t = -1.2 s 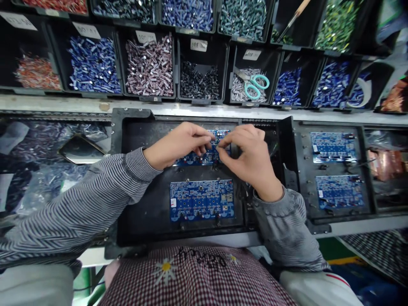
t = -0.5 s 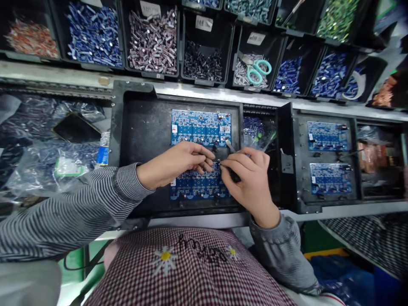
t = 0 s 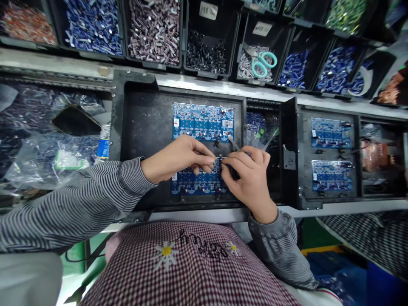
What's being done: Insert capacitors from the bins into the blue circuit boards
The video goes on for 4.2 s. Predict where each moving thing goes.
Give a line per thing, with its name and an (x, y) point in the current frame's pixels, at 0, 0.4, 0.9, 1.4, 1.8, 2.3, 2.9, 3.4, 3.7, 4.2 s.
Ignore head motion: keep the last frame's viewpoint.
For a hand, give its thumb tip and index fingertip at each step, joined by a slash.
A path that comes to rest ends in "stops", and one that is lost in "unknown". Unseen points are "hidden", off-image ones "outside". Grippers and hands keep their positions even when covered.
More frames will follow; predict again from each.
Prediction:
left hand: (219, 162)/(217, 164) (216, 163)/(218, 164) (217, 161)/(219, 163) (215, 160)/(217, 162) (216, 159)/(218, 162) (215, 159)/(218, 163) (219, 161)/(221, 166) (205, 67)/(217, 62) (207, 59)/(211, 60) unknown
right hand: (225, 165)/(223, 164) (225, 165)/(224, 165) (225, 165)/(224, 164) (226, 165)/(224, 165) (226, 164)/(225, 164) (225, 165)/(225, 165) (224, 164)/(222, 161) (244, 139)/(242, 134) (241, 146)/(237, 142) (233, 163)/(229, 158)

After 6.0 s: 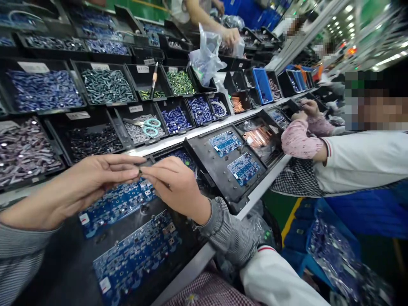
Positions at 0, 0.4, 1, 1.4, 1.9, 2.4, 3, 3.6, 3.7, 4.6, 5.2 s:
right hand: (145, 179)/(138, 173) (145, 162)/(143, 160) (139, 173)/(135, 178) (138, 173)/(135, 181) (138, 174)/(135, 180) (136, 174)/(133, 179) (128, 181)/(119, 183) (136, 190)/(129, 189) (144, 196)/(137, 196) (167, 222)/(158, 224) (166, 224)/(157, 225)

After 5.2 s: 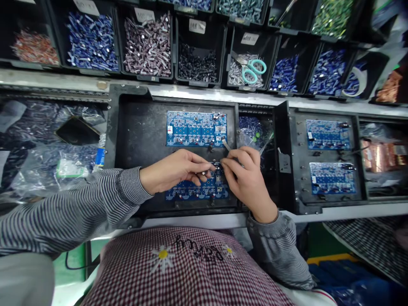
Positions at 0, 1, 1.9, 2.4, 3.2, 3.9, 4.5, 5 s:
left hand: (215, 168)/(217, 174) (211, 178)/(216, 176) (207, 180)/(210, 180) (177, 170)/(186, 172) (165, 170)/(171, 174) (161, 157)/(159, 169) (157, 144)/(159, 152) unknown
right hand: (226, 167)/(219, 164) (230, 172)/(227, 170) (227, 171)/(228, 171) (184, 195)/(175, 192) (167, 199)/(157, 197) (169, 134)/(162, 135) (162, 138)/(156, 138) (227, 119)/(222, 116)

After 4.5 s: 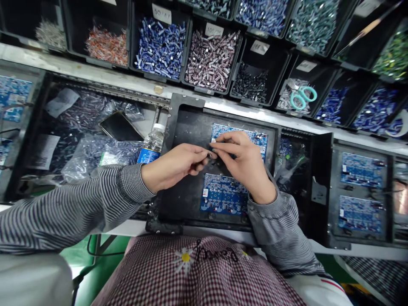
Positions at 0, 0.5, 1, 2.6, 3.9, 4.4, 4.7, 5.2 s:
black tray with two blue circuit boards: (231, 170) (231, 170) (231, 170) (264, 189) hidden hidden hidden (335, 189)
black tray with two blue circuit boards: (11, 132) hidden hidden outside hidden hidden (213, 169) (213, 169)
right hand: (217, 151)/(210, 150) (276, 140)/(271, 136) (275, 139)/(269, 136) (179, 208)/(187, 213) unknown

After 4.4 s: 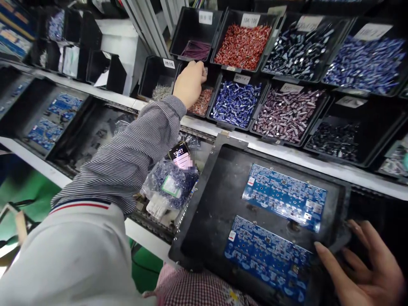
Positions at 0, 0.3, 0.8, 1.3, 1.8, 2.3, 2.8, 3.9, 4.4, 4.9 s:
left hand: (201, 80)/(206, 81) (204, 78)/(212, 77) (270, 247)/(282, 238) (253, 240)/(268, 215) (247, 215)/(255, 216) (246, 215)/(254, 214) (274, 213)/(286, 197) (254, 114)/(264, 94) (266, 105)/(260, 87) (272, 77)/(264, 69)

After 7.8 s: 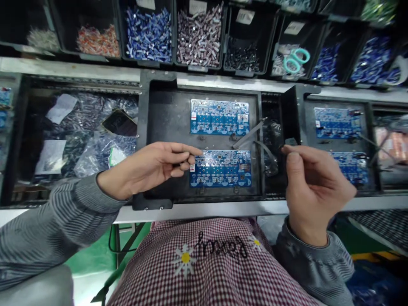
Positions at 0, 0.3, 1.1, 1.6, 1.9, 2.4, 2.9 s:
handful of blue capacitors: (186, 160) (172, 133) hidden hidden hidden hidden hidden
left hand: (191, 159)/(203, 155) (177, 128)/(189, 117) outside outside outside (233, 178)/(234, 176) (217, 168)/(221, 161)
right hand: (286, 160)/(286, 149) (267, 159)/(268, 147) (280, 160)/(278, 148) (284, 158)/(283, 151) (287, 153)/(284, 151) (228, 183)/(224, 179) (227, 186)/(221, 185)

